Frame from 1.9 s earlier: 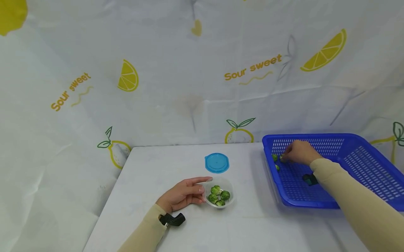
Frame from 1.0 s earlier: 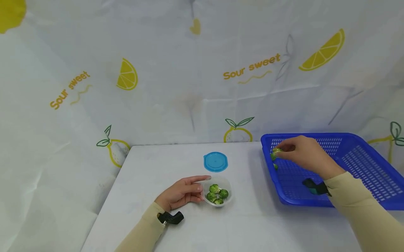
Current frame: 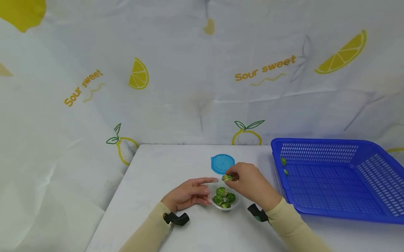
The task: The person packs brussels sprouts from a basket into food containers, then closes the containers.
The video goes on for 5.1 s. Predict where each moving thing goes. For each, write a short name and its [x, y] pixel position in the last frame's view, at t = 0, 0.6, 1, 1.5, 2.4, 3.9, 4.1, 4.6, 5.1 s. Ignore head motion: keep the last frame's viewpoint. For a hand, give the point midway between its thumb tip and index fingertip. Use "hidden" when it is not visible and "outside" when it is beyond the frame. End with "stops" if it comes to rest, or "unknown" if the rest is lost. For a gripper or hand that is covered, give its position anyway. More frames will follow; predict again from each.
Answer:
pale green brussels sprout: [227, 178] [226, 185] stops
small green brussels sprout: [286, 172] [286, 172] [286, 172] [286, 172] [286, 172] [285, 171] [284, 170] [290, 164] [280, 160]
right hand: [231, 181] [230, 187] [230, 188] [230, 187] [283, 164] [288, 174] [288, 174] [295, 167] [284, 163]

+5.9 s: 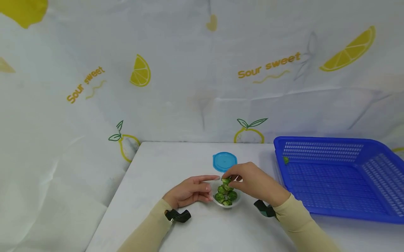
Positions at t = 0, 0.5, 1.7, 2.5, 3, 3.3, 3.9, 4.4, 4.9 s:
small green brussels sprout: [226, 181] [223, 188] hidden hidden hidden hidden hidden hidden hidden
right hand: [231, 184] [226, 192] [233, 187] [292, 157] [293, 158] [294, 161] [294, 163] [292, 163] [290, 163]

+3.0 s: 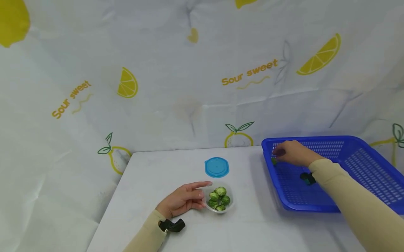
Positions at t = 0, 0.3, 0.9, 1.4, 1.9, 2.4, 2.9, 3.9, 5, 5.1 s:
green brussels sprout: [275, 161] [275, 161] [275, 161] [274, 161] [274, 162] [283, 159] [271, 155] [220, 191] [220, 197] [224, 197]
right hand: [280, 158] [282, 161] [282, 163] [280, 163] [278, 163] [288, 158] [275, 156] [224, 192] [222, 200] [222, 194]

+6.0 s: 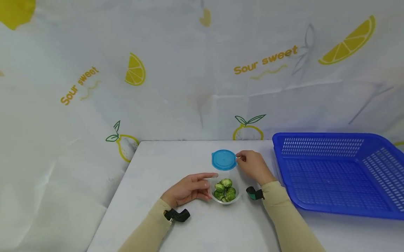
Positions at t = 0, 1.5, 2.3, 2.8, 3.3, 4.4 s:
blue plastic lid: [224, 160] [224, 159] [222, 156] [222, 152] [222, 164] [222, 177]
left hand: [217, 181] [217, 161] [215, 156] [212, 152] [210, 165] [212, 171]
right hand: [242, 159] [241, 160] [240, 154] [243, 150] [243, 167] [243, 173]

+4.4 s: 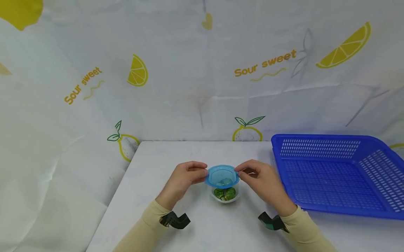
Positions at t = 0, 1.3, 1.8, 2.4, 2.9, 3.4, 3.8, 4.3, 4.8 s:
blue plastic lid: [222, 176] [224, 185] [224, 186] [223, 181] stops
left hand: [212, 171] [217, 178] [216, 182] [215, 178] stops

